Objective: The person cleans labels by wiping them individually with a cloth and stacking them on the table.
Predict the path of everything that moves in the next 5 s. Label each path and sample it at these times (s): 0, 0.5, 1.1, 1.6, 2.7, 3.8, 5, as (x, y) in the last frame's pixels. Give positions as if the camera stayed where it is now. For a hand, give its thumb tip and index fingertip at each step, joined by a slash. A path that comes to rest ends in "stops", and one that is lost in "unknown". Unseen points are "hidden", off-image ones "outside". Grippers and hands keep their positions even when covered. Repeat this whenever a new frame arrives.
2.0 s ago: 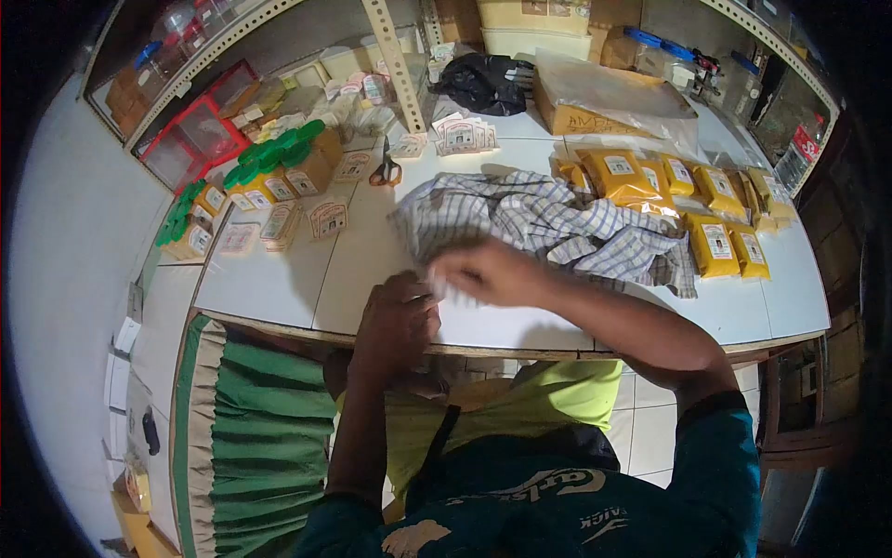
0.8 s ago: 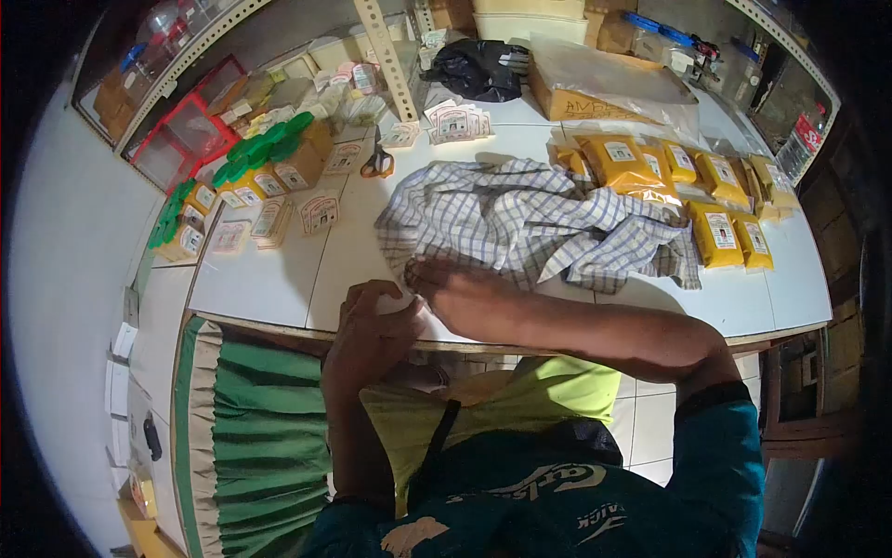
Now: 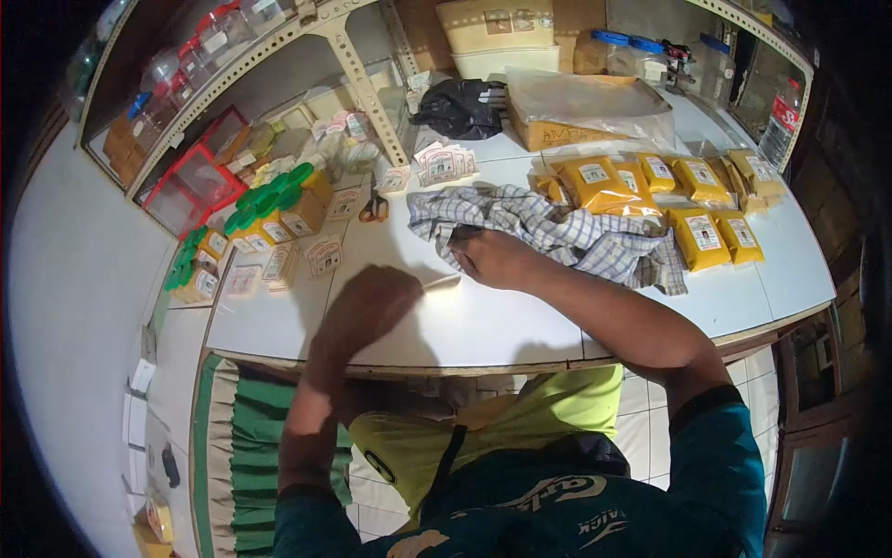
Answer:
checkered cloth: (546, 232) (547, 227) (545, 231) (510, 239) (510, 239) (510, 239) (518, 224)
red-bordered paper label: (440, 283) (443, 163) (439, 165) stops
left hand: (411, 304)/(410, 289) (427, 177)/(427, 166) (513, 86)/(496, 88) unknown
right hand: (460, 255)/(460, 251) (462, 258)/(457, 251) (450, 264)/(445, 254) (391, 346)/(377, 342) (402, 355)/(371, 324) (502, 183)/(482, 158) (454, 232)/(454, 227)

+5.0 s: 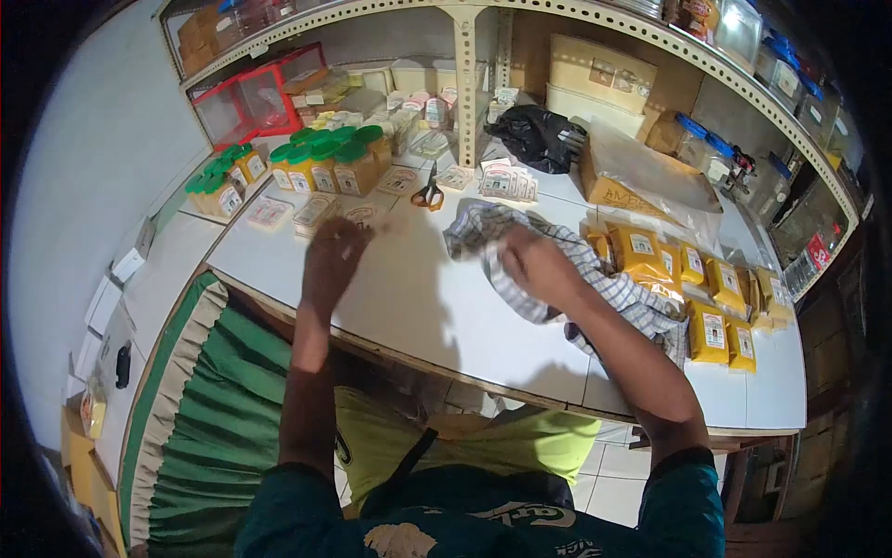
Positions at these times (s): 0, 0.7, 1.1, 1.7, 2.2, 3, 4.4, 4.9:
checkered cloth: (564, 265) (547, 284) (553, 284) (555, 275) (548, 268) (581, 272) (591, 290) (579, 286)
red-bordered paper label: (379, 223) (451, 311) (465, 313) (467, 312) (470, 310) (483, 300) (503, 181) (503, 181)
left hand: (363, 242)/(364, 235) (434, 324)/(435, 315) (449, 338)/(454, 322) (450, 337)/(456, 321) (448, 336)/(453, 319) (447, 323)/(455, 308) (467, 199)/(475, 185) (354, 237)/(358, 229)
right hand: (508, 249)/(508, 245) (459, 303)/(461, 298) (466, 288)/(464, 277) (452, 279)/(453, 257) (458, 273)/(458, 248) (506, 254)/(504, 236) (487, 283)/(483, 263) (484, 281)/(477, 263)

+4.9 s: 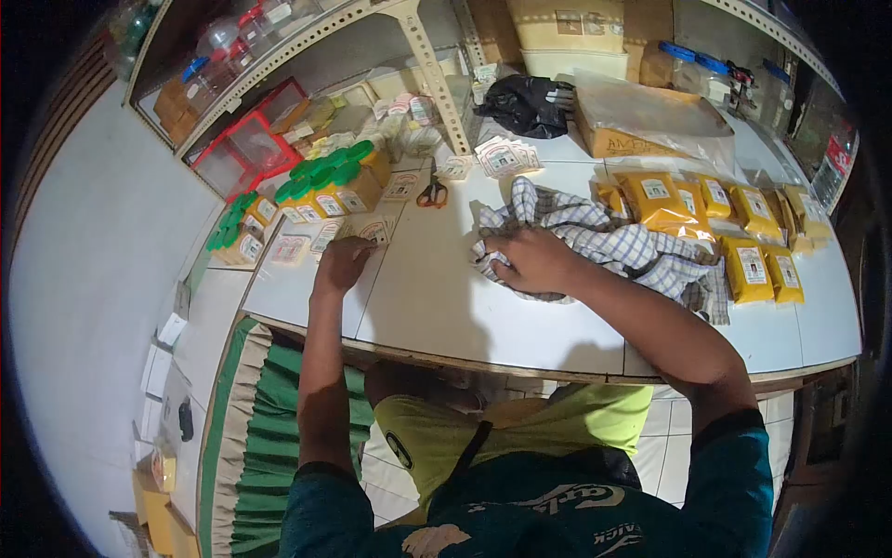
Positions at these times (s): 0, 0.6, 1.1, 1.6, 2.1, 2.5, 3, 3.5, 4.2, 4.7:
checkered cloth: (599, 248) (600, 246) (562, 255) (562, 250) (572, 246) (593, 243) (601, 246) (602, 245) (592, 239) (600, 243)
red-bordered paper label: (372, 233) (340, 228) (407, 266) (482, 309) (487, 306) (495, 294) (506, 209) (511, 150) (503, 152) (503, 152)
green-bordered paper label: hidden hidden (375, 234) (375, 234) (375, 234) (375, 234) (375, 234) (375, 234) (372, 236) (452, 272)
left hand: (370, 253)/(372, 244) (360, 250)/(361, 246) (477, 336)/(478, 320) (473, 343)/(479, 320) (471, 343)/(478, 318) (474, 334)/(480, 316) (453, 278)/(460, 263) (476, 166)/(478, 163) (363, 252)/(364, 246) (417, 290)/(418, 277)
right hand: (500, 266)/(490, 249) (499, 240)/(498, 231) (451, 282)/(443, 268) (463, 286)/(465, 272) (481, 273)/(477, 259) (495, 248)/(491, 230) (500, 239)/(496, 224) (499, 243)/(492, 220) (497, 243)/(490, 227) (496, 209)/(497, 198)

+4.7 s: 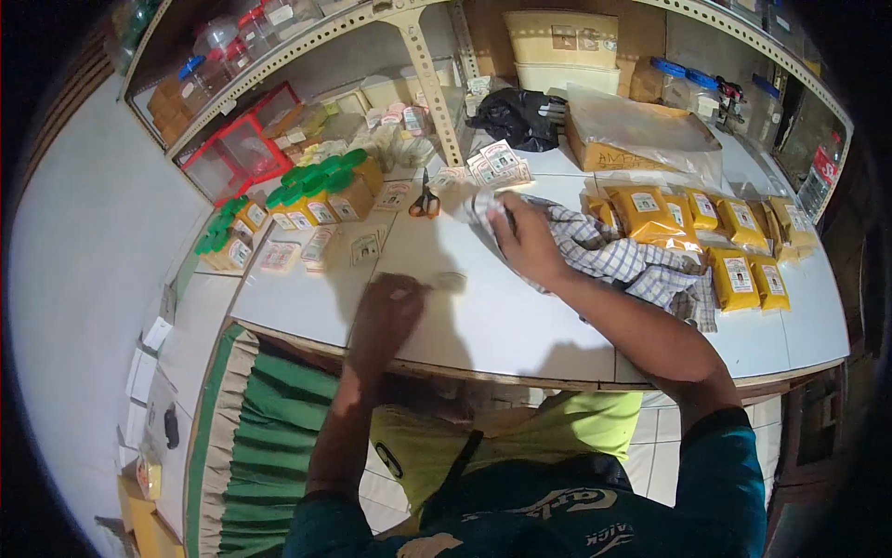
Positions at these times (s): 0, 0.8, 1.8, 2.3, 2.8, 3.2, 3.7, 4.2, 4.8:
checkered cloth: (592, 254) (559, 265) (582, 256) (583, 256) (585, 256) (575, 254) (577, 254) (594, 259) (559, 266)
green-bordered paper label: (445, 282) hidden (470, 298) (489, 228) (503, 172) stops
green-bordered paper label: (365, 248) (365, 248) (365, 248) (364, 246) (364, 244) (363, 243) (356, 244) (431, 277) hidden
left hand: (411, 299)/(411, 286) (457, 343)/(454, 319) (454, 324)/(459, 305) (427, 189)/(430, 175) (437, 227)/(443, 211) (363, 263)/(365, 257) (353, 254)/(349, 252) (403, 294)/(406, 280) (455, 344)/(455, 326)
right hand: (491, 220)/(492, 209) (467, 298)/(470, 300) (491, 257)/(490, 256) (493, 258)/(493, 258) (492, 260)/(492, 258) (495, 259)/(491, 258) (494, 257)/(491, 256) (493, 220)/(494, 223) (463, 308)/(434, 291)

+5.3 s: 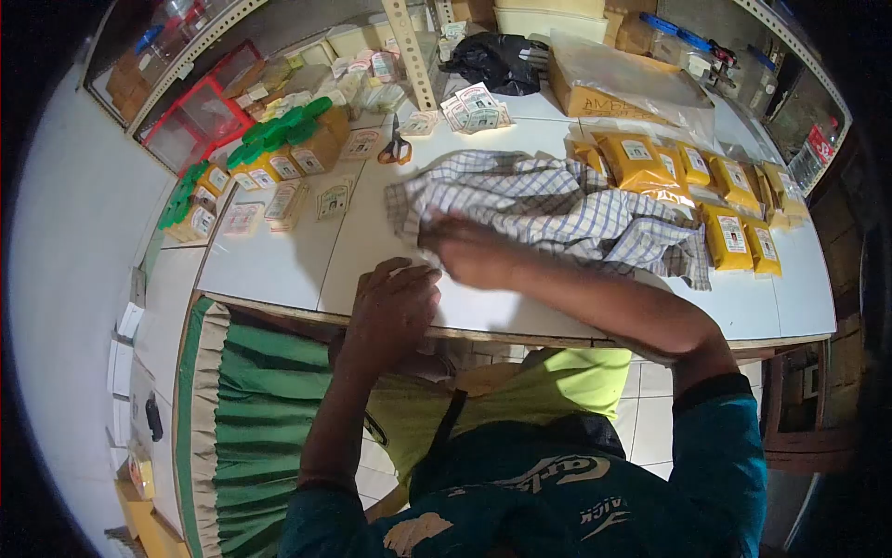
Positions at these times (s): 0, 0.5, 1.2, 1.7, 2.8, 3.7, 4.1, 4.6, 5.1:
checkered cloth: (551, 212) (561, 198) (570, 202) (587, 207) (563, 196) (566, 196) (558, 196) stops
green-bordered paper label: hidden (456, 251) (410, 126) (498, 128) (473, 110) stops
left hand: (433, 300)/(434, 278) (430, 288)/(432, 271) (398, 145)/(398, 129) (490, 130)/(491, 115) (172, 537)/(163, 459) (259, 500)/(237, 403) (565, 532)/(663, 449) outside outside
right hand: (443, 253)/(418, 240) (470, 214)/(446, 188) (477, 206)/(453, 184) stops

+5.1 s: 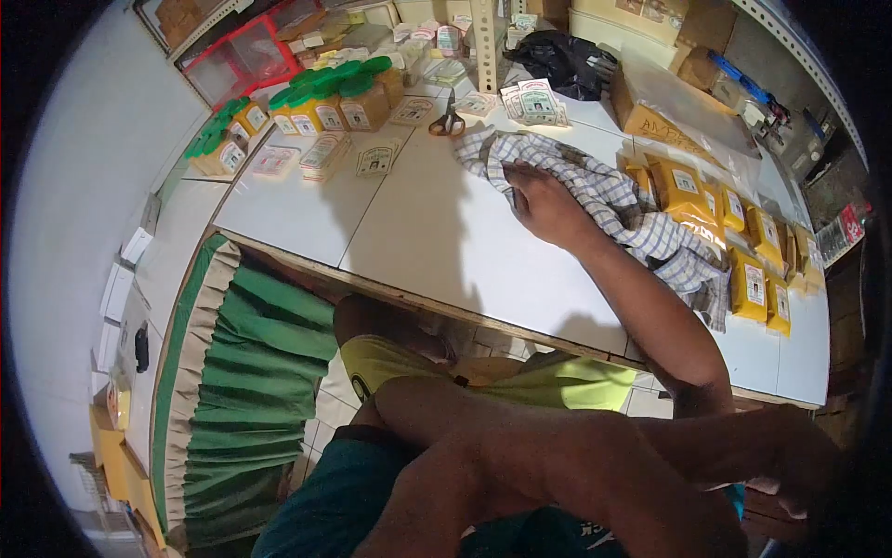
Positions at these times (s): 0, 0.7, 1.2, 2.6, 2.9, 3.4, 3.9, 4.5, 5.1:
checkered cloth: (602, 204) (601, 201) (605, 207) (581, 216) (588, 218) (607, 213) (624, 213) (628, 219) (625, 228)
green-bordered paper label: (376, 159) (376, 159) (377, 156) hidden hidden (499, 232) (507, 226) (508, 233) (551, 61)
left hand: outside (493, 267)/(483, 249) (370, 178)/(375, 159) (475, 278)/(469, 265) (486, 276)/(482, 257) (487, 275)/(488, 251) (481, 259)/(486, 245) (475, 264)/(486, 252) (528, 69)/(527, 65)
right hand: (519, 193)/(506, 174) (521, 193)/(506, 174) (518, 196)/(504, 174) (462, 215)/(446, 202) (467, 208)/(456, 192) (501, 200)/(489, 190) (524, 188)/(518, 181) (532, 191)/(525, 181) (510, 217)/(506, 209)

